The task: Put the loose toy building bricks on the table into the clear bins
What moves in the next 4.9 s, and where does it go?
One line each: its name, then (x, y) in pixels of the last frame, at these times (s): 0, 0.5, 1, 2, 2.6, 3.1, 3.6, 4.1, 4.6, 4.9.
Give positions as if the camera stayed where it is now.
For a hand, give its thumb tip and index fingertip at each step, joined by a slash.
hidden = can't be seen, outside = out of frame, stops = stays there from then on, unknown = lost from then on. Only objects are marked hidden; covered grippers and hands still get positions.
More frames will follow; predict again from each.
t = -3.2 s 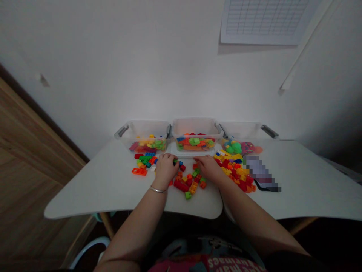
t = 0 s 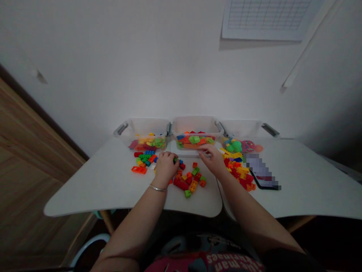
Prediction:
small orange brick: (195, 165) (195, 165) (200, 165) (208, 165) (210, 145) (208, 122) hidden hidden hidden hidden
right hand: (200, 153)/(197, 150) (204, 169)/(191, 166) (202, 168)/(196, 166) (208, 167)/(206, 163) (207, 146)/(206, 143) (206, 125)/(205, 120) (214, 128)/(210, 124) (215, 166)/(218, 156) (212, 163)/(216, 156) (213, 162)/(216, 158)

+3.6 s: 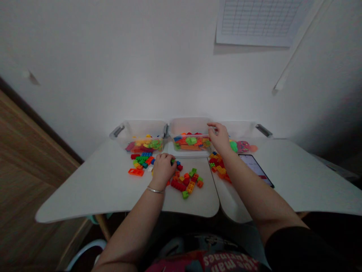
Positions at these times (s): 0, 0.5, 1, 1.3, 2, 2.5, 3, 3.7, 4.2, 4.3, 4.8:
handful of red and green bricks: (213, 159) (213, 159) (212, 161) (211, 160) (211, 160) (201, 160) (193, 162) (193, 162) (193, 162) (193, 162) hidden
handful of blue, white and yellow bricks: hidden hidden hidden hidden hidden hidden hidden (209, 159) (206, 160) (204, 160) (200, 160)
right hand: (210, 129)/(207, 125) (212, 167)/(215, 156) (209, 164)/(213, 157) (210, 163)/(213, 159) (209, 162)/(212, 159) (199, 161)/(198, 160) (199, 156)/(197, 154) (208, 162)/(211, 155) (205, 164)/(205, 158) (204, 164)/(203, 158) (204, 160)/(202, 156)

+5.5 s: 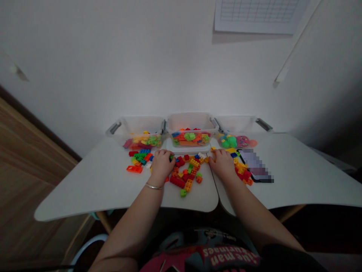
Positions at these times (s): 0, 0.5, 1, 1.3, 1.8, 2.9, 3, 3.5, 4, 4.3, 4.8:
long yellow brick: (213, 150) (212, 155) (209, 155) (205, 155) (200, 158) stops
yellow brick: hidden hidden hidden hidden hidden (205, 156) (203, 155) (198, 158) (207, 141) (215, 121) (202, 125)
right hand: (211, 157)/(214, 152) (208, 157)/(208, 152) (205, 155)/(204, 152) (202, 155)/(200, 155) (210, 160)/(212, 154) (203, 158)/(201, 153) (202, 157)/(200, 152) (194, 159)/(192, 154) (206, 144)/(206, 139) (213, 122)/(216, 118) (203, 123)/(201, 120)

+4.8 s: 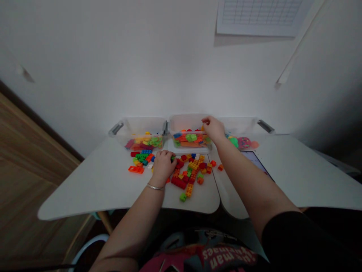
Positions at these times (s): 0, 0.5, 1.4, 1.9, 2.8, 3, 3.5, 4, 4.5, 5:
small yellow brick: hidden hidden (209, 158) (212, 145) hidden hidden hidden hidden hidden hidden
wide yellow brick: (193, 166) (193, 166) (193, 166) (193, 166) (193, 166) (193, 166) (193, 166) (193, 166) (196, 161) (198, 159)
right hand: (205, 124)/(202, 121) (207, 130)/(206, 124) (205, 159)/(203, 155) (212, 148)/(214, 143) (205, 125)/(203, 123) (205, 126)/(204, 123) (200, 153)/(199, 151) (193, 170)/(194, 164) (197, 164)/(198, 161) (199, 162)/(200, 158)

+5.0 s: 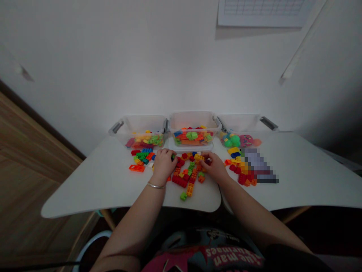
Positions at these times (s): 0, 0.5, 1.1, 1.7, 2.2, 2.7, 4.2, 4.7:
wide yellow brick: (199, 157) (216, 133) (204, 116) hidden hidden hidden hidden hidden
red brick: (204, 164) (204, 164) (204, 164) (204, 164) (205, 163) (206, 163) (212, 108) (203, 120)
right hand: (200, 160)/(201, 156) (216, 138)/(220, 135) (203, 119)/(206, 118) (206, 122)/(205, 117) (200, 158)/(197, 156) (205, 167)/(202, 161) (209, 112)/(211, 105) (201, 123)/(202, 118)

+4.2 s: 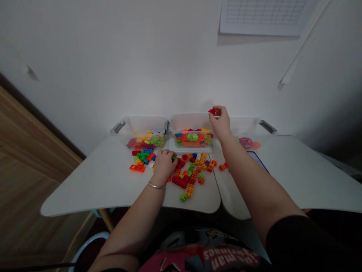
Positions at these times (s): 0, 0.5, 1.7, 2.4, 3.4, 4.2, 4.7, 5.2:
red brick: (213, 111) (203, 123) hidden hidden hidden hidden hidden hidden
small red brick: (184, 157) (184, 157) (185, 157) (188, 155) (206, 121) hidden hidden hidden
right hand: (209, 115)/(211, 108) (202, 125)/(202, 120) (184, 161)/(182, 155) (187, 159)/(184, 154) (203, 125)/(204, 121) (205, 124)/(207, 116) (203, 161)/(199, 155) (199, 165)/(200, 155)

